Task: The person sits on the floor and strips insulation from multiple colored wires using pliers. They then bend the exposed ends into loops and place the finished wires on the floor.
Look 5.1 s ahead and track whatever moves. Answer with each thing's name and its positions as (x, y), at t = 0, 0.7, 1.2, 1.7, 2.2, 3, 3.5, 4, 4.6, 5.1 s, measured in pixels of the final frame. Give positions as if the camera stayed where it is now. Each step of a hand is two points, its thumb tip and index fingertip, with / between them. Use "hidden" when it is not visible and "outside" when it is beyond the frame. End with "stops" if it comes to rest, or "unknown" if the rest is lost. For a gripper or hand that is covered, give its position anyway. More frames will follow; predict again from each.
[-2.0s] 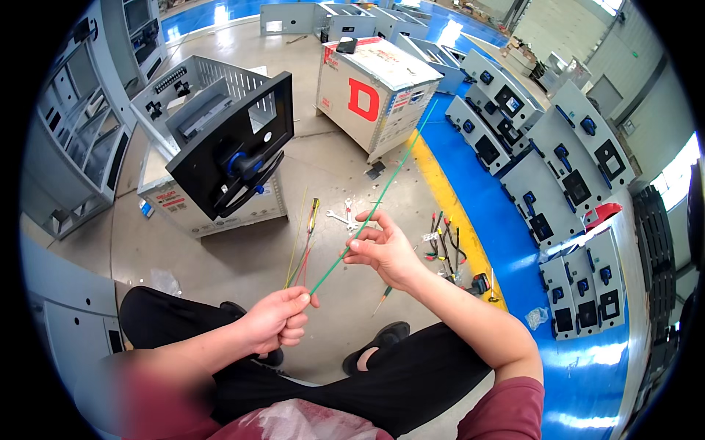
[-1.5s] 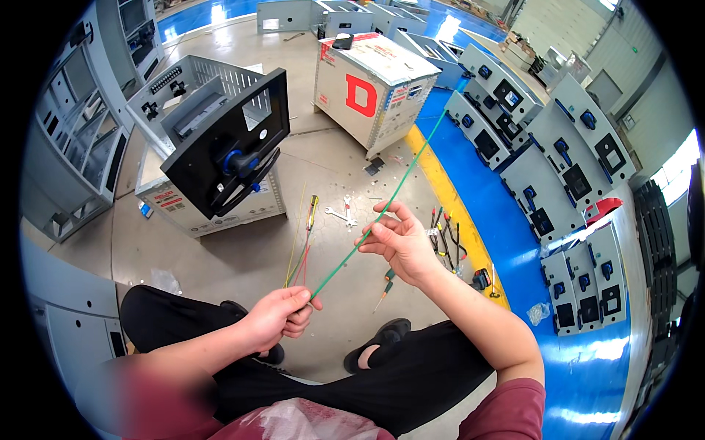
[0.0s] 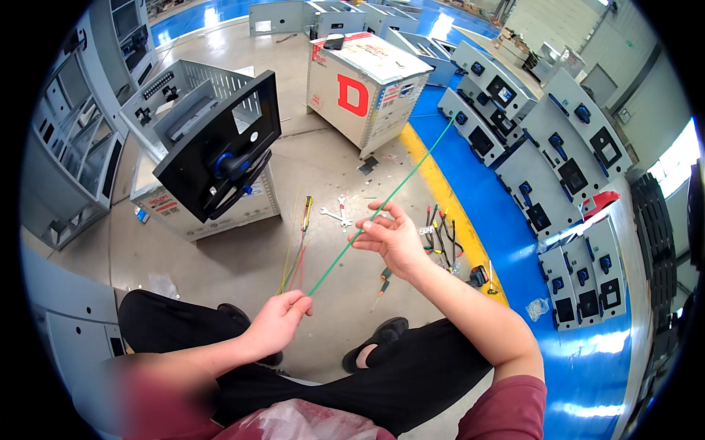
long green wire: (383, 206) (403, 224) (427, 244) (429, 234) (405, 211) (430, 209) (428, 203) (380, 209) (378, 222) (395, 240)
left hand: (309, 302)/(309, 317) (308, 317)/(307, 333) (303, 325)/(303, 346) (307, 320)/(307, 341) (308, 308)/(310, 332) (300, 335)/(290, 357) (301, 329)/(297, 350) (313, 306)/(321, 319) (314, 315)/(323, 329) (314, 321)/(322, 332)
right hand: (367, 223)/(369, 207) (462, 170)/(461, 162) (518, 164)/(516, 152) (504, 165)/(502, 155) (434, 179)/(427, 168) (473, 171)/(467, 150) (487, 151)/(476, 141) (382, 205)/(375, 198) (400, 192)/(401, 183) (473, 163)/(471, 157)

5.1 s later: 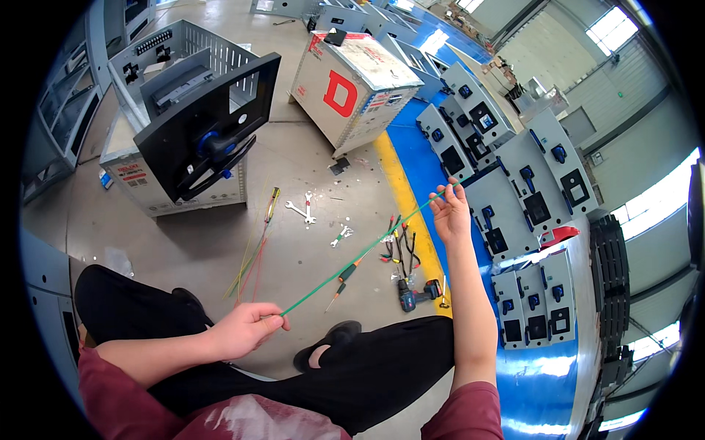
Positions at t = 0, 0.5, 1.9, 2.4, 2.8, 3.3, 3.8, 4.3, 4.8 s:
long green wire: (369, 249) (364, 218) (371, 250) (363, 239) (362, 245) (365, 240) (372, 241) (366, 241) (373, 229)
left hand: (281, 321)/(288, 332) (283, 309)/(291, 324) (272, 298)/(265, 309) (275, 294)/(256, 296) (278, 300)/(253, 299) (270, 286)/(248, 291) (272, 287)/(245, 294) (276, 284)/(257, 287) (272, 295)/(253, 316)
right hand: (452, 185)/(450, 179) (360, 221)/(357, 210) (461, 207)/(457, 201) (362, 237)/(355, 235) (365, 242)/(357, 241) (364, 239)/(356, 237) (353, 245)/(347, 245) (345, 249)/(338, 247) (399, 210)/(394, 206)

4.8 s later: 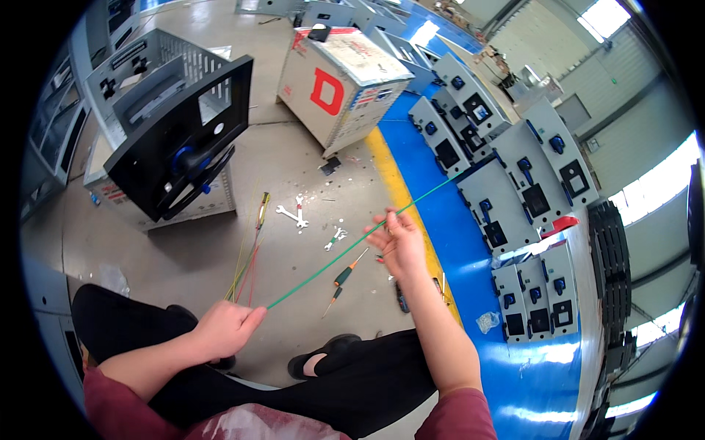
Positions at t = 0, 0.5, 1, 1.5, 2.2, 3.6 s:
long green wire: (365, 236) (371, 266) (363, 266) (280, 262) (258, 257) hidden
bunch of yellow, green and red wires: (245, 266) (245, 266) (245, 266) (245, 266) (245, 269) (271, 255)
left hand: (262, 312)/(245, 333) (261, 331)/(245, 343) (257, 328)/(241, 341) (248, 324)/(235, 320) (257, 383)/(251, 373) (249, 324)/(244, 324)
right hand: (392, 213)/(386, 208) (465, 201)/(463, 193) (455, 200)/(454, 193) (278, 259)/(275, 265) (238, 288)/(257, 290) (277, 297)/(283, 299)

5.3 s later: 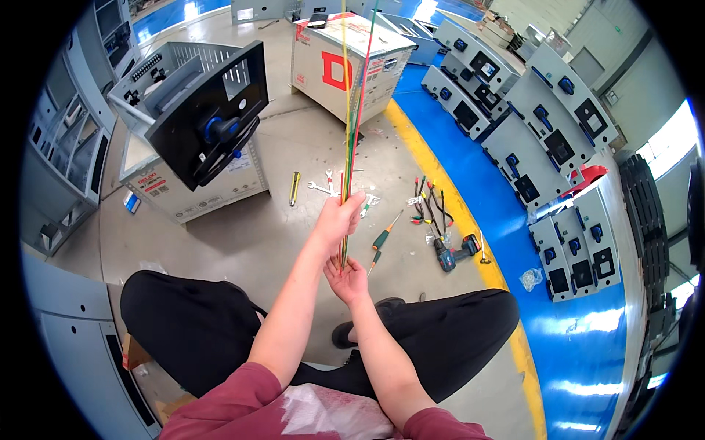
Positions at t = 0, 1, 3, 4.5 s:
bunch of yellow, green and red wires: (350, 143) (312, 214) (304, 253) (304, 253)
short red wire: hidden hidden (375, 236) (333, 227)
left hand: (363, 192)/(346, 215) (313, 229)/(322, 232) (375, 241)/(376, 237) (350, 209)/(362, 202)
right hand: (348, 259)/(335, 253) (316, 279)/(312, 284) (483, 302)/(483, 299) (418, 312)/(427, 313)

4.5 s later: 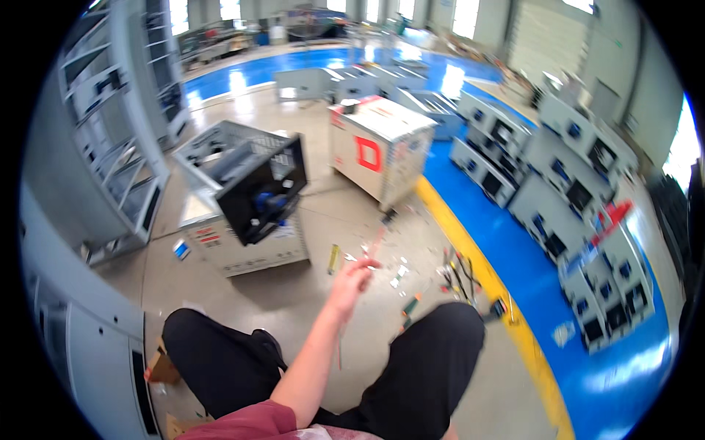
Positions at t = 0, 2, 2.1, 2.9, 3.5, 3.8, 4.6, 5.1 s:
short red wire: (355, 286) (323, 267) (323, 268) (329, 279) (346, 288) (375, 311) (393, 281) (414, 292)
blue-handled cutting pliers: hidden (398, 243) (398, 243) (403, 252) (413, 256) (411, 258) (525, 237) (489, 357)
left hand: (369, 272)/(379, 267) (357, 258)/(347, 242) (358, 258)/(347, 243) (365, 269)/(351, 260) (376, 281)/(368, 275) (397, 310)/(398, 315) (415, 266)/(417, 267) (419, 280)/(427, 283)
right hand: (444, 374)/(453, 376) (401, 253)/(390, 219) (402, 253)/(390, 220) (403, 253)/(393, 229) (401, 244)/(401, 228) (396, 254)/(393, 238) (554, 210)/(530, 217) (472, 394)/(474, 400)

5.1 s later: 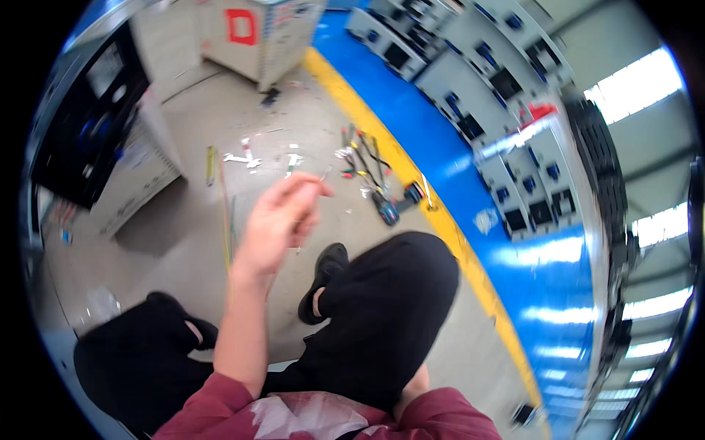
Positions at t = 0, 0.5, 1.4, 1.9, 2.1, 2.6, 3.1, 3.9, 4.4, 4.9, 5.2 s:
short red wire: (306, 209) (248, 249) (205, 298) (225, 266) (137, 218) (144, 211) (139, 218) (136, 225) (142, 232) (141, 222) (150, 227)
blue-handled cutting pliers: (419, 261) (396, 298) hidden hidden hidden hidden hidden hidden hidden hidden hidden
needle-nose pliers with blue-grey grips: hidden (377, 283) (286, 258) (332, 200) (308, 143) (259, 152) (231, 142) (227, 151) (221, 161) (237, 150) (242, 146)
left hand: (311, 189)/(325, 190) (208, 160)/(231, 148) (254, 290)/(272, 198) (310, 259)/(282, 203) (138, 204)/(143, 182) (144, 182)/(145, 168) (140, 175)/(140, 158) (131, 176)/(134, 158) (133, 177)/(138, 159) (149, 178)/(146, 169) (163, 185)/(154, 173)
right hand: (402, 290)/(405, 295) (367, 284)/(384, 287) (338, 328)/(352, 213) (295, 250)/(282, 234) (285, 213)/(257, 168) (262, 182)/(245, 164) (248, 172)/(221, 165) (240, 183)/(223, 180) (236, 196)/(221, 188) (250, 157)/(224, 143) (258, 157)/(229, 137)

